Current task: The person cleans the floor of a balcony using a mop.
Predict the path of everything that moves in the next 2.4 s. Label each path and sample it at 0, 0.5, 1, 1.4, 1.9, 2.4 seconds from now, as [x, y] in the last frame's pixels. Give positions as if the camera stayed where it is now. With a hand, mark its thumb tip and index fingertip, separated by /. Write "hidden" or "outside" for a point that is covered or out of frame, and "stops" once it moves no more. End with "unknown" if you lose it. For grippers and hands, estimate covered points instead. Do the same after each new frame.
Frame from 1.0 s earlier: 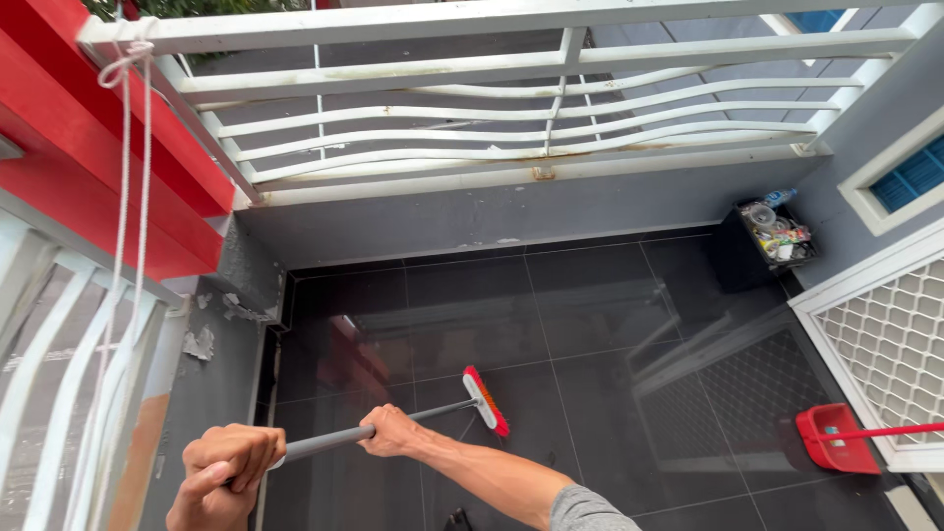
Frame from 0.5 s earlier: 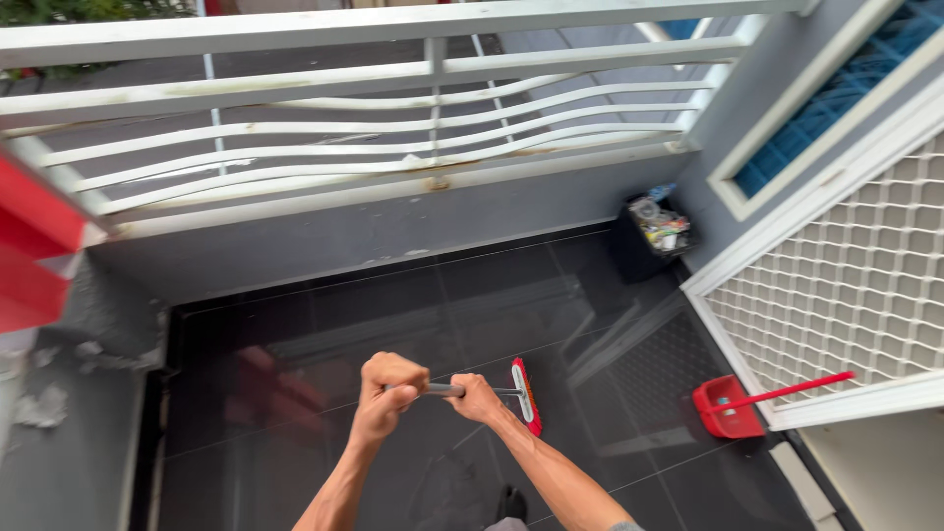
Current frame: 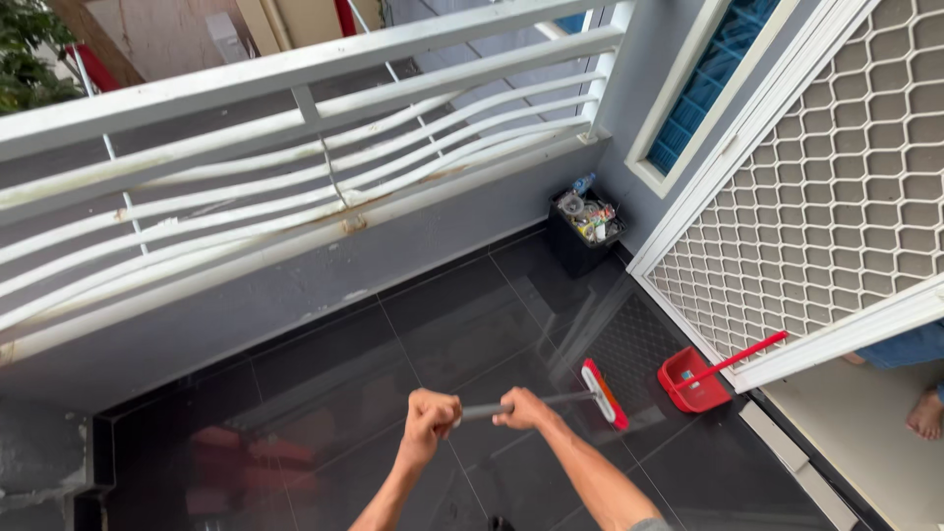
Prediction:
grey-handled broom with red and white head: [549, 400] [337, 458] [190, 527] [324, 478] [507, 421] [313, 514]
left hand: [443, 409]/[433, 429] [153, 506]/[146, 530] outside outside [393, 436]/[384, 458] outside
right hand: [489, 420]/[500, 415] [293, 483]/[313, 474] outside [302, 489]/[316, 492] [461, 439]/[471, 435] outside

